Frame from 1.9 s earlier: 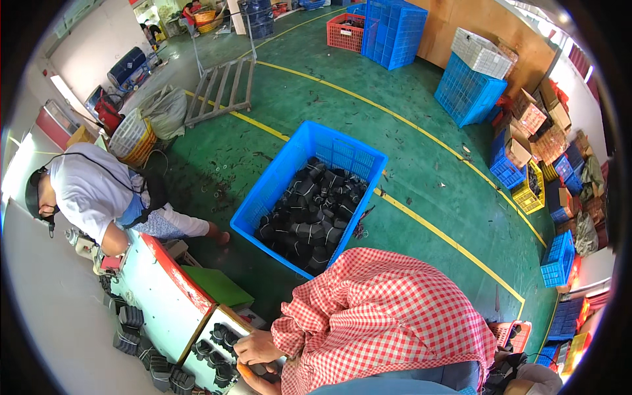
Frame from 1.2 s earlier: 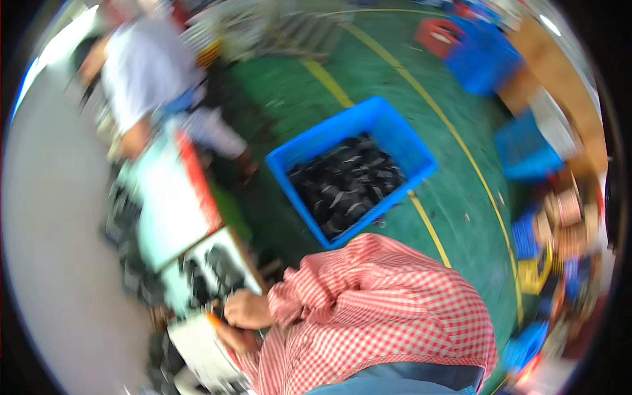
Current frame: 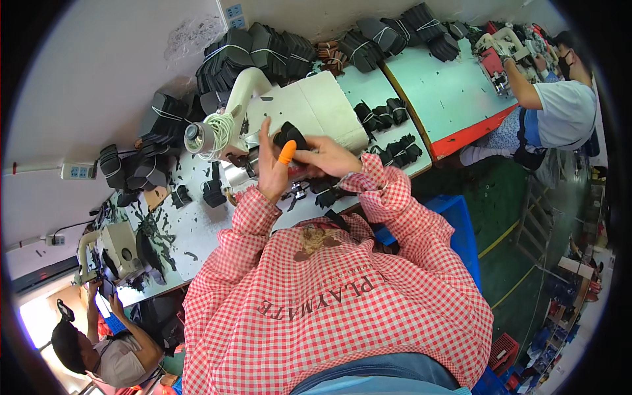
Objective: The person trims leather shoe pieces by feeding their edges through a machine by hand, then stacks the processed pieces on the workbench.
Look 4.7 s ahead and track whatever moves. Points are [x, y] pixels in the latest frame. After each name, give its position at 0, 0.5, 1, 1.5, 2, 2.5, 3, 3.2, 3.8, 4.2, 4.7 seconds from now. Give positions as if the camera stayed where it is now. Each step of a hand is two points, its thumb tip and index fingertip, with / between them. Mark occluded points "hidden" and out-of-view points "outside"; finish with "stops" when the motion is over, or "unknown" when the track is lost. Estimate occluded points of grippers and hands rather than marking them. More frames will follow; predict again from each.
stack of black leather pieces: [290, 139] [306, 136] [271, 176] [255, 197] [227, 231] [222, 207] [235, 204] [249, 191] [234, 186] [246, 180] [238, 182]
left hand: [290, 146]/[269, 120] [303, 147]/[282, 112] [278, 170]/[284, 169] [257, 206]/[252, 192] [231, 238]/[222, 227] [220, 214]/[217, 204] [234, 218]/[237, 200] [232, 191]/[248, 185] [228, 176]/[237, 185] [232, 170]/[244, 177] [229, 174]/[240, 177]
right hand: [294, 153]/[292, 157] [311, 147]/[314, 127] [280, 188]/[285, 166] [252, 206]/[255, 181] [227, 236]/[228, 222] [222, 213]/[227, 198] [231, 205]/[233, 191] [246, 194]/[248, 184] [262, 175]/[266, 170] [267, 172]/[266, 167] [269, 171]/[267, 165]

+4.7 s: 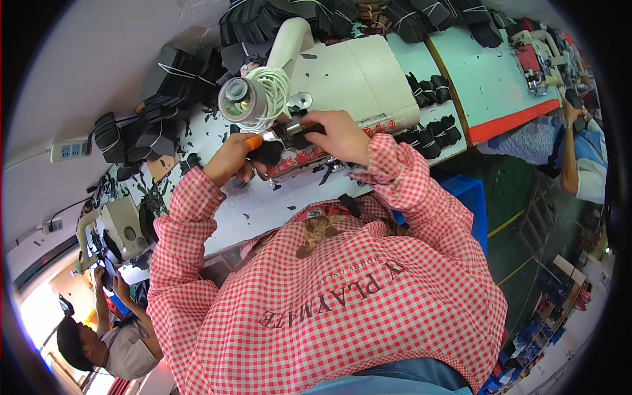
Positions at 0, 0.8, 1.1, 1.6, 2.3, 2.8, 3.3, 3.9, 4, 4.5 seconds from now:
stack of black leather pieces: [269, 152] [290, 148] [295, 146] [312, 139] [306, 143] [346, 110] [323, 131] [306, 160] [304, 162] [277, 167]
left hand: [258, 142]/[271, 145] [269, 142]/[279, 143] [265, 140]/[275, 138] [259, 144]/[269, 143] [273, 141]/[277, 143] [332, 133]/[326, 95] [335, 137]/[338, 140] [308, 169]/[304, 149] [293, 161]/[305, 152] [261, 151]/[278, 162]
right hand: [308, 140]/[305, 133] [306, 143]/[302, 132] [310, 143]/[306, 131] [314, 137]/[311, 127] [309, 143]/[305, 133] [355, 125]/[357, 106] [341, 146]/[348, 122] [308, 162]/[309, 141] [307, 160]/[306, 150] [289, 152]/[293, 152]

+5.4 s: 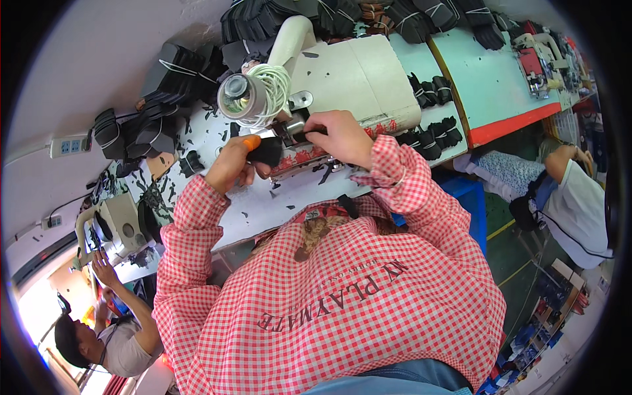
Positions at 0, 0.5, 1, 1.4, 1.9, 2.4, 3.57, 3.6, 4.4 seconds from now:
stack of black leather pieces: [266, 151] [281, 152] [272, 149] [292, 145] [302, 139] [313, 139] [347, 95] stops
small black leather piece: hidden hidden hidden hidden [271, 150] [269, 149] [276, 153] [271, 151] [241, 176]
left hand: [256, 142]/[267, 151] [262, 141]/[275, 148] [259, 143]/[270, 144] [263, 142]/[274, 143] [258, 144]/[271, 148] [254, 144]/[266, 145] [265, 162]/[274, 164] [260, 161]/[270, 161] [232, 139]/[236, 136]
right hand: [305, 139]/[305, 131] [299, 140]/[297, 132] [306, 144]/[303, 134] [305, 144]/[300, 132] [303, 143]/[299, 131] [312, 141]/[308, 130] [294, 160]/[293, 155] [296, 157]/[296, 151] [346, 122]/[347, 106]

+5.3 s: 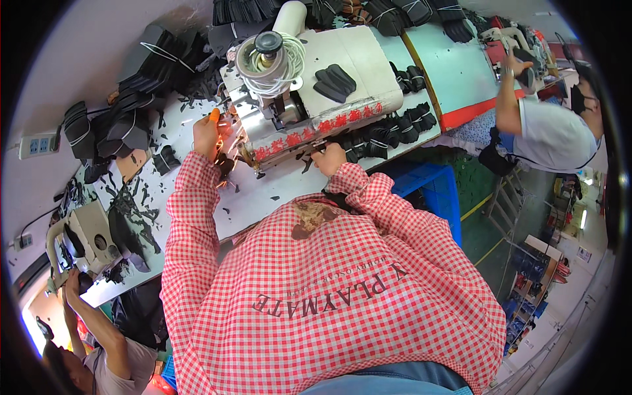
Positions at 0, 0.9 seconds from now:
left hand: [214, 112]/[222, 119] [225, 179]/[218, 171]
right hand: [310, 156]/[317, 156] [262, 197]/[261, 178]

